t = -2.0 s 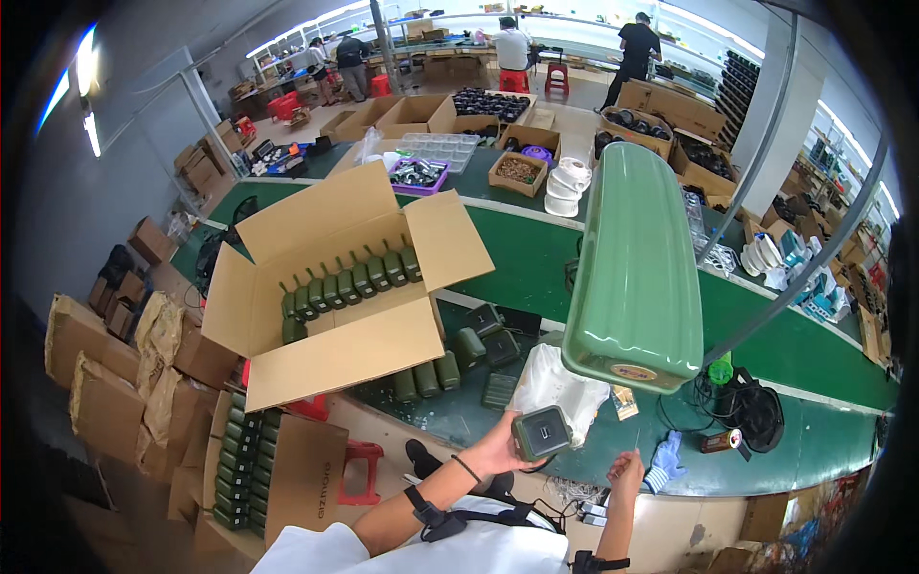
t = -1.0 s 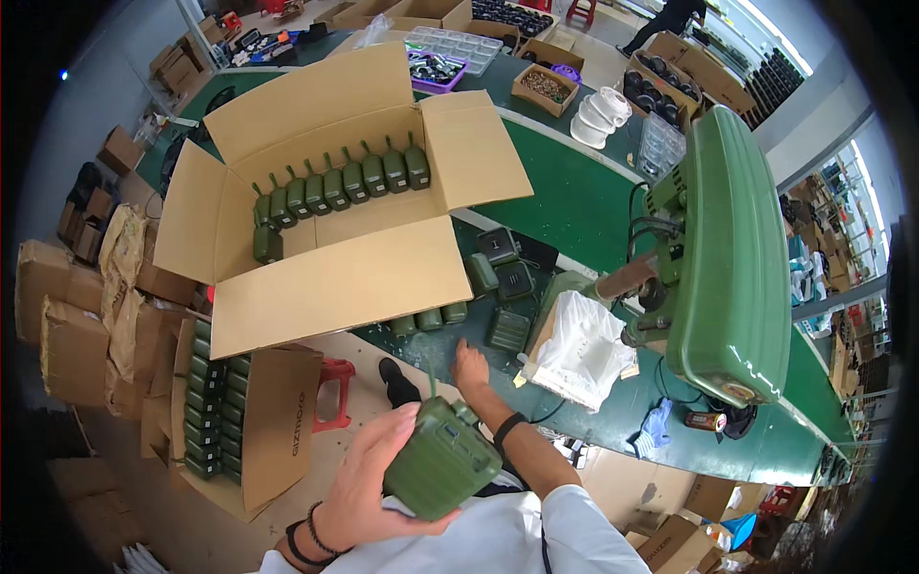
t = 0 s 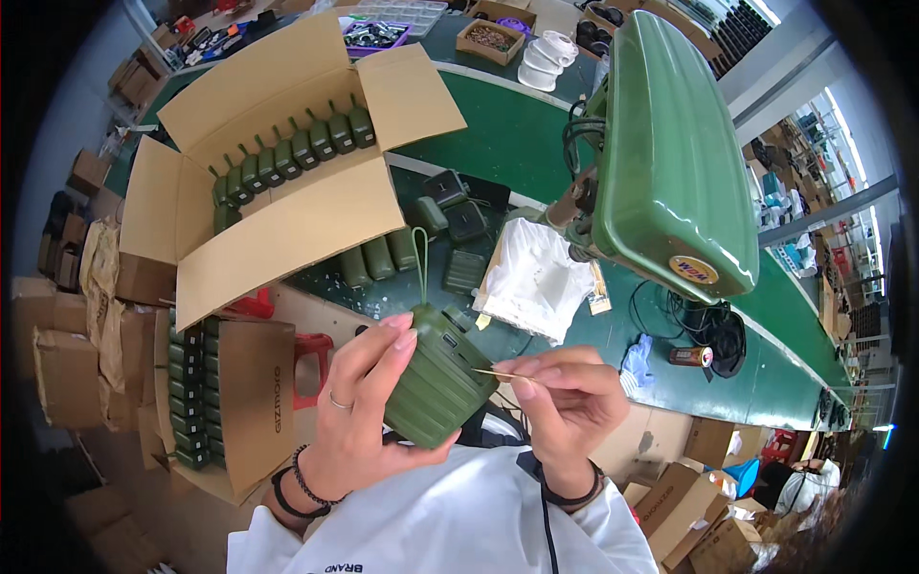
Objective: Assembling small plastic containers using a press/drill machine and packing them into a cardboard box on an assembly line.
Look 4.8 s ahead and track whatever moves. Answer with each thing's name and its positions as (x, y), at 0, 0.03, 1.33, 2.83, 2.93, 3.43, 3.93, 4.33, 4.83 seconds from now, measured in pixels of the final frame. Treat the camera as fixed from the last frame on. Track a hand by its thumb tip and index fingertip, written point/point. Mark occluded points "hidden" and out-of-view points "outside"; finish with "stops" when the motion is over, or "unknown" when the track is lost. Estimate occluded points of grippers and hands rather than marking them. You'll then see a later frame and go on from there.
green plastic container with strap: (435, 379) (437, 381) (455, 366) (246, 226) (247, 227) (243, 209) stops
green plastic container with strap: (464, 271) (464, 271) (464, 271) (464, 271) (464, 271) (464, 271) (458, 271) (476, 277) (537, 296)
left hand: (447, 420)/(411, 336) (449, 420)/(415, 337) (462, 405)/(442, 329) (252, 228)/(225, 217) (254, 229)/(225, 216) (261, 174)/(246, 154) (445, 295)/(462, 247) (460, 314)/(467, 240) (535, 316)/(543, 271)
right hand: (516, 381)/(545, 369) (517, 382)/(546, 370) (523, 377)/(542, 368) (445, 319)/(448, 317) (445, 317)/(449, 315) (431, 312)/(440, 306) (479, 392)/(486, 382) (540, 393)/(547, 384) (557, 383)/(560, 379)

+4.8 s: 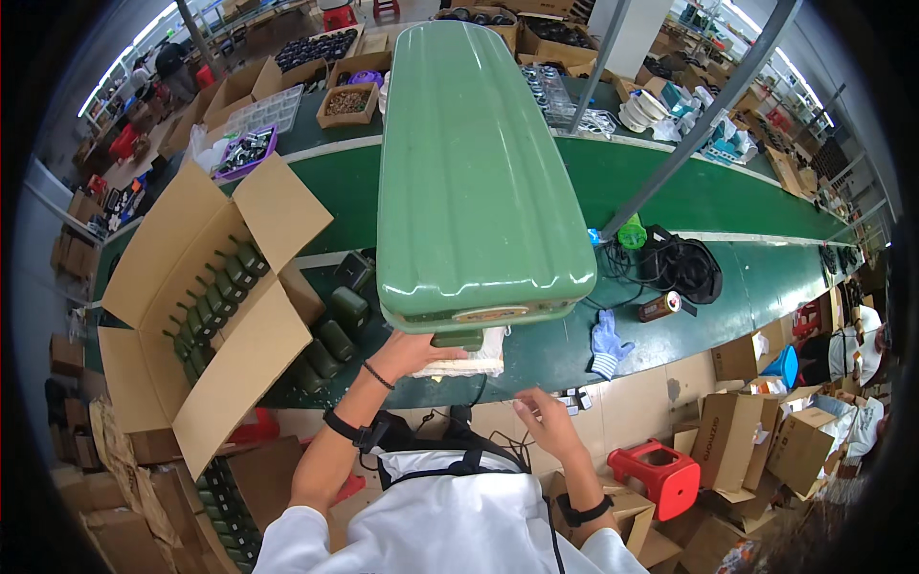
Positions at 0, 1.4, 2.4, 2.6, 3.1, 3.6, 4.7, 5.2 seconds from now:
green plastic container with strap: (457, 339) (459, 316) (458, 321) (460, 318) (458, 350) (439, 383) (315, 518) (366, 503)
left hand: (465, 356)/(457, 311) (487, 338)/(430, 301) (485, 343)/(430, 307) (490, 339)/(435, 305) (452, 354)/(425, 333) (408, 369)/(443, 364) (357, 561)/(250, 504) (404, 537)/(322, 488)
right hand: (517, 404)/(521, 397) (604, 211)/(584, 217) (575, 282)/(561, 273) (587, 159)/(584, 173) (587, 237)/(568, 251) (526, 365)/(518, 379) (385, 437)/(381, 427) (430, 492)/(444, 475)

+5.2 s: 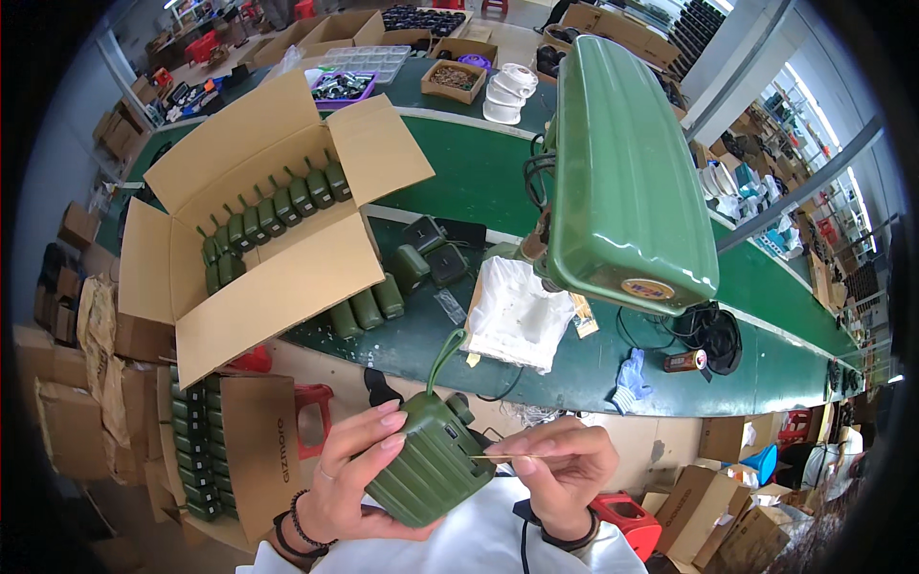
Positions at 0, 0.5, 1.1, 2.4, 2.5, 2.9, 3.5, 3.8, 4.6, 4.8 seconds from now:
green plastic container with strap: (428, 462) (441, 439) (269, 357) (255, 258) (256, 258) (252, 266) (247, 261) stops
green plastic container with strap: (345, 320) (345, 320) (345, 320) hidden hidden hidden hidden hidden (415, 331) (501, 322)
thin wooden toothpick: (492, 456) (491, 436) hidden hidden hidden hidden hidden (425, 357) hidden hidden
left hand: (446, 509)/(399, 433) (456, 483)/(460, 449) (269, 367)/(244, 320) (263, 273)/(238, 257) (263, 274)/(237, 256) (265, 272)/(234, 262) (263, 227)/(250, 228) (370, 355)/(355, 318) (427, 357)/(405, 307) (497, 350)/(503, 284)
right hand: (508, 460)/(537, 442) (496, 450)/(500, 444) (433, 387)/(437, 384) (438, 364)/(446, 360) (439, 364)/(447, 360) (440, 364)/(447, 363) (433, 362)/(443, 360) (425, 376)/(433, 371) (491, 406)/(497, 394) (506, 406)/(512, 395)

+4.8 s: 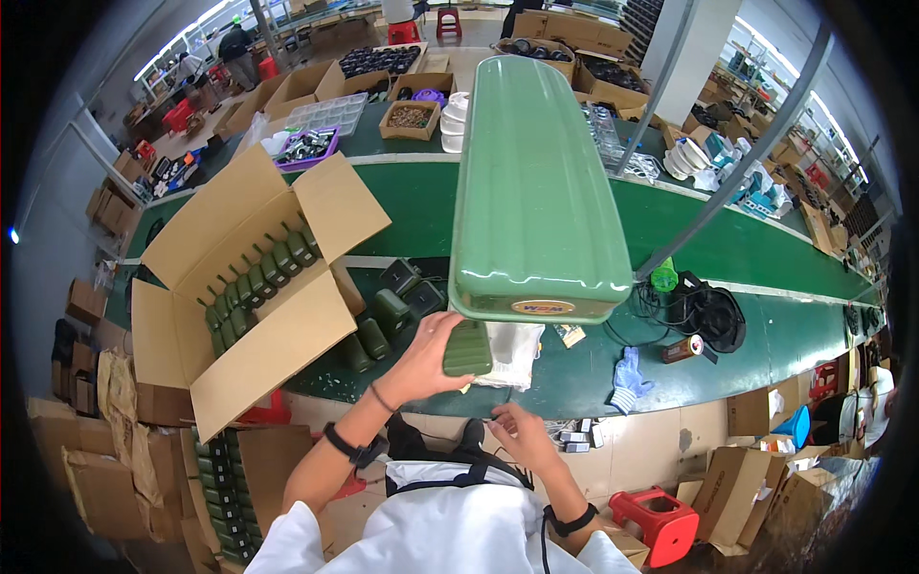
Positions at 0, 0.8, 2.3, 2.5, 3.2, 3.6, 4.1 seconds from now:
green plastic container with strap: (467, 349) (492, 345) (498, 342) (483, 336) (496, 337) stops
left hand: (470, 376)/(463, 313) (505, 355)/(490, 315) (517, 357)/(469, 311) (520, 364)/(462, 310) (344, 484)/(363, 482) (389, 525)/(394, 517) (413, 533)/(423, 510)
right hand: (493, 425)/(499, 414) (580, 338)/(573, 332) (588, 410)/(598, 389) (606, 388)/(624, 365) outside/(574, 562) (496, 436)/(504, 407) (512, 480)/(532, 452)

